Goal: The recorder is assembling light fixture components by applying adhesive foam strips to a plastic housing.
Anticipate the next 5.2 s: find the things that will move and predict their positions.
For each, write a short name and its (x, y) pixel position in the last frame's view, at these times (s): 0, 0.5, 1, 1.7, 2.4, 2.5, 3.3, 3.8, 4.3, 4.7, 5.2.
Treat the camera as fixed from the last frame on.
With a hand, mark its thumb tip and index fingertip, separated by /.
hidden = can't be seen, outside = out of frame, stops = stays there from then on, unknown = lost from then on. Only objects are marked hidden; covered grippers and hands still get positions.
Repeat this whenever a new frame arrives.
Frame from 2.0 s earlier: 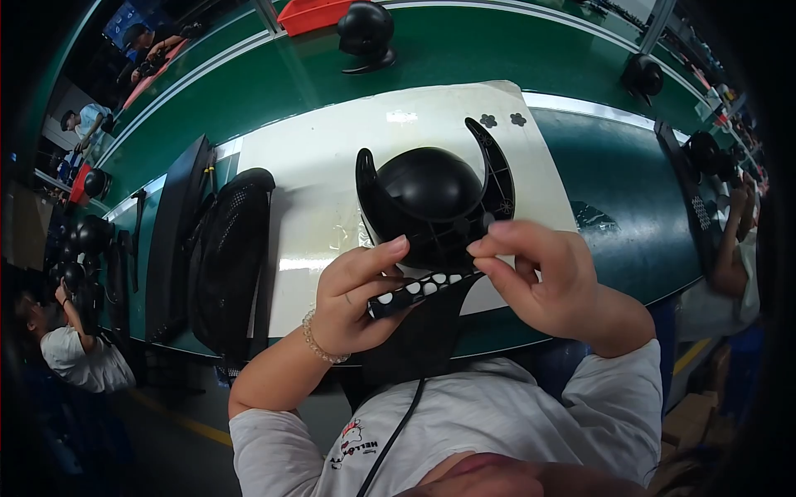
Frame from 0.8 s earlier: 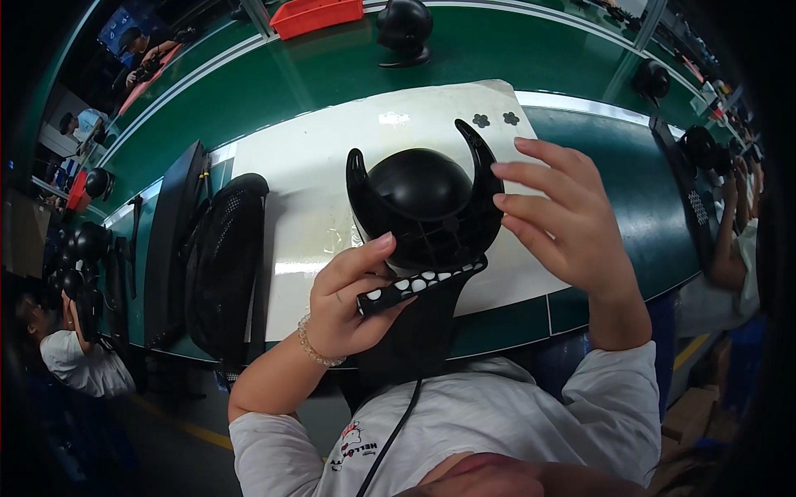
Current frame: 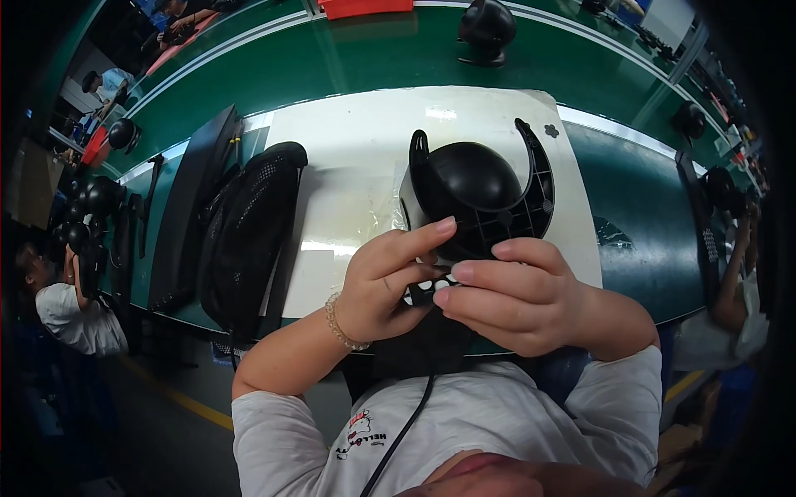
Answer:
black sheet of adhesive foam pads: (425, 326) (433, 317) (412, 340) (435, 322) (435, 322) (437, 320) (433, 323) (430, 326) (437, 322) (440, 316) (443, 318)
left hand: (433, 287)/(438, 273) (444, 290)/(435, 271) (427, 289)/(436, 272) (448, 283)/(441, 270) (448, 285)/(445, 268) (450, 284)/(441, 269) (451, 279)/(433, 270) (449, 278)/(431, 269) (447, 280)/(432, 272) stops
right hand: (469, 306)/(460, 299) (477, 327)/(469, 334) (449, 339)/(431, 365) (475, 224)/(455, 149) (480, 197)/(483, 113) (459, 157)/(447, 80) (444, 143)/(417, 113) (493, 151)/(468, 113) (536, 121)/(533, 129) (537, 133)/(535, 137) (557, 162)/(544, 144)

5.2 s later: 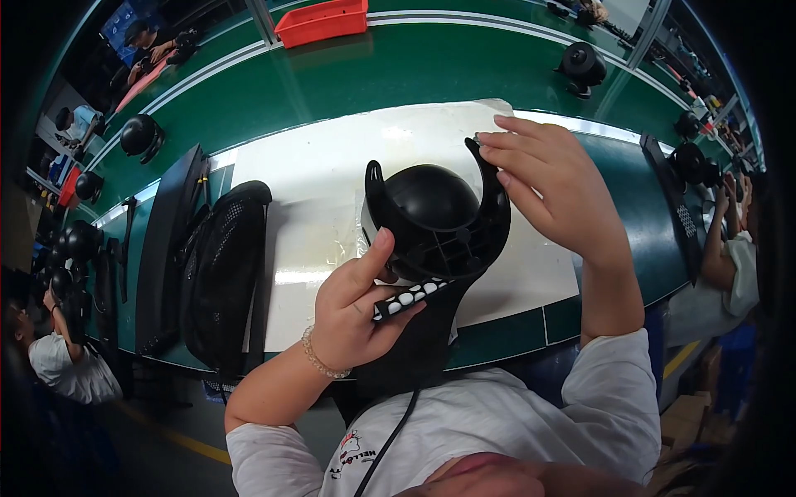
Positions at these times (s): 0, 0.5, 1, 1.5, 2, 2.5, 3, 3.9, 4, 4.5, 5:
black round light housing with horned base: (434, 219) (434, 219) (434, 219) (437, 218) (449, 226) (426, 115) (422, 50) (496, 52) (547, 60) stops
black sheet of adhesive foam pads: (417, 338) (413, 340) (407, 340) (408, 343) (410, 351) (413, 340) (409, 312) (392, 299) (390, 298) (373, 283) (367, 278)
left hand: (411, 301)/(399, 295) (415, 301)/(399, 288) (413, 297)/(397, 286) (412, 301)/(395, 293) (402, 316)/(398, 307) (407, 322)/(408, 302) (409, 283)/(399, 256) (370, 249)/(359, 233) (369, 248)/(357, 233) (346, 223)/(336, 213) (331, 212)/(317, 194)
right hand: (513, 172)/(498, 155) (425, 200)/(396, 170) (412, 217)/(388, 180) (469, 134)/(449, 136) (490, 165)/(486, 189) (505, 122)/(500, 130) (445, 102)/(447, 89) (484, 93)/(480, 86) (482, 95)/(480, 88) (386, 140)/(369, 116) (356, 209)/(343, 187)

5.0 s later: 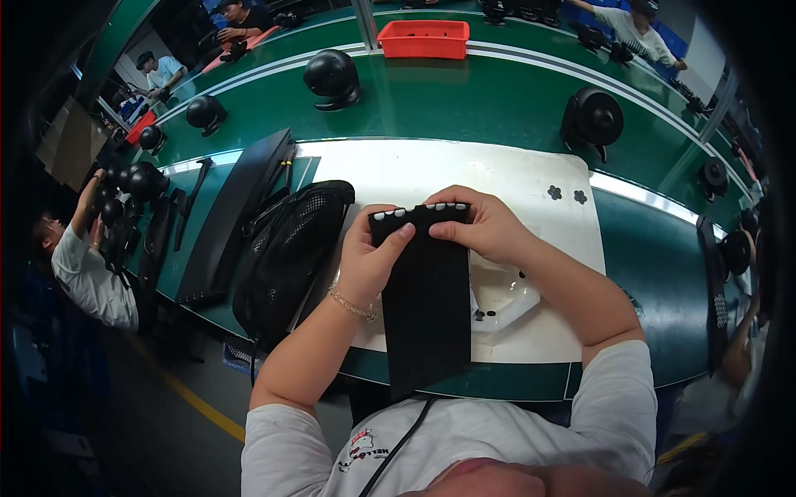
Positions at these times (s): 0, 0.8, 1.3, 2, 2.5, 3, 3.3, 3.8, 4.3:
black round light housing with horned base: (331, 78) (331, 78) (331, 78) (395, 68) (472, 146) (498, 266) (490, 264) stops
black sheet of adhesive foam pads: (425, 296) (423, 293) (411, 292) (413, 284) (419, 333) (443, 366) (442, 361) (435, 368) (440, 362)
left hand: (410, 229)/(399, 209) (408, 227)/(405, 213) (400, 232)/(402, 217) (409, 238)/(422, 229) (437, 302)/(441, 290) (438, 346)/(432, 333) (444, 336)/(433, 330) (451, 339)/(435, 334) (450, 337)/(427, 332)
right hand: (432, 232)/(424, 209) (427, 216)/(423, 213) (434, 188)/(424, 179) (377, 117)/(386, 97) (513, 94)/(507, 112) (546, 226)/(538, 215) (506, 332)/(510, 309) (492, 347)/(499, 342) (495, 336)/(503, 319)

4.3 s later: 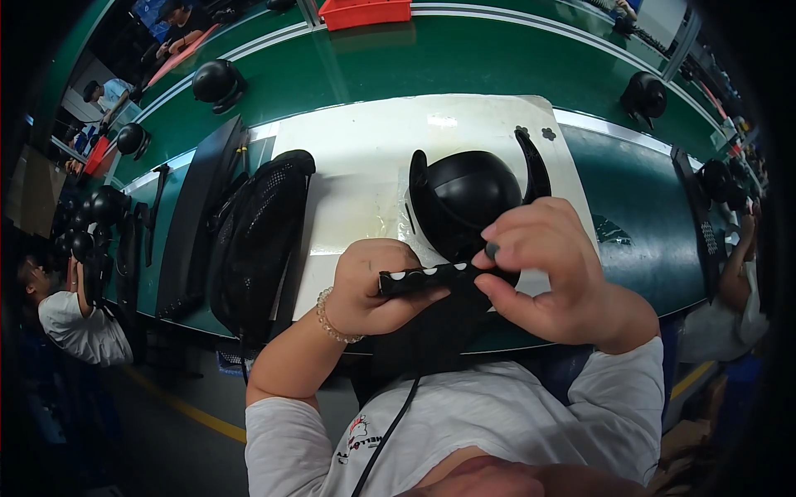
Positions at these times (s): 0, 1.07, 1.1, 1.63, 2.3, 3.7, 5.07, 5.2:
black sheet of adhesive foam pads: (435, 321) (449, 324) (451, 324) (452, 326) (454, 325) (454, 321) (450, 330) (450, 327)
left hand: (441, 292)/(415, 290) (447, 306)/(427, 301) (448, 306)/(429, 300) (453, 301)/(446, 289) (450, 301)/(440, 290) (447, 298)/(450, 286) (452, 310)/(443, 299) (451, 307)/(437, 296)
right hand: (490, 281)/(497, 256) (523, 235)/(562, 132) (521, 235)/(554, 132) (523, 243)/(521, 213) (527, 275)/(541, 191) (547, 238)/(549, 227) (516, 301)/(516, 284) (517, 301)/(522, 290)

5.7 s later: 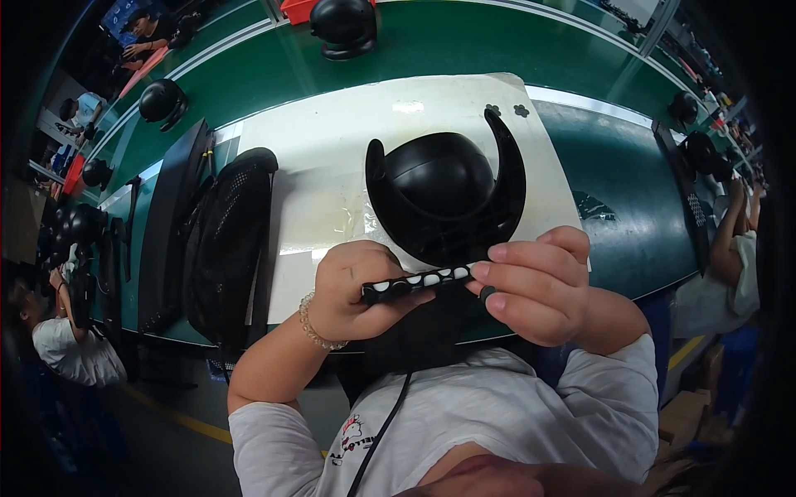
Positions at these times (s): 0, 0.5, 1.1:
black sheet of adhesive foam pads: (425, 323) (402, 336) (420, 333)
left hand: (425, 295)/(400, 292) (426, 300)/(404, 290) (429, 301)/(420, 286)
right hand: (482, 295)/(490, 298) (434, 299)/(447, 307) (451, 258)/(458, 174)

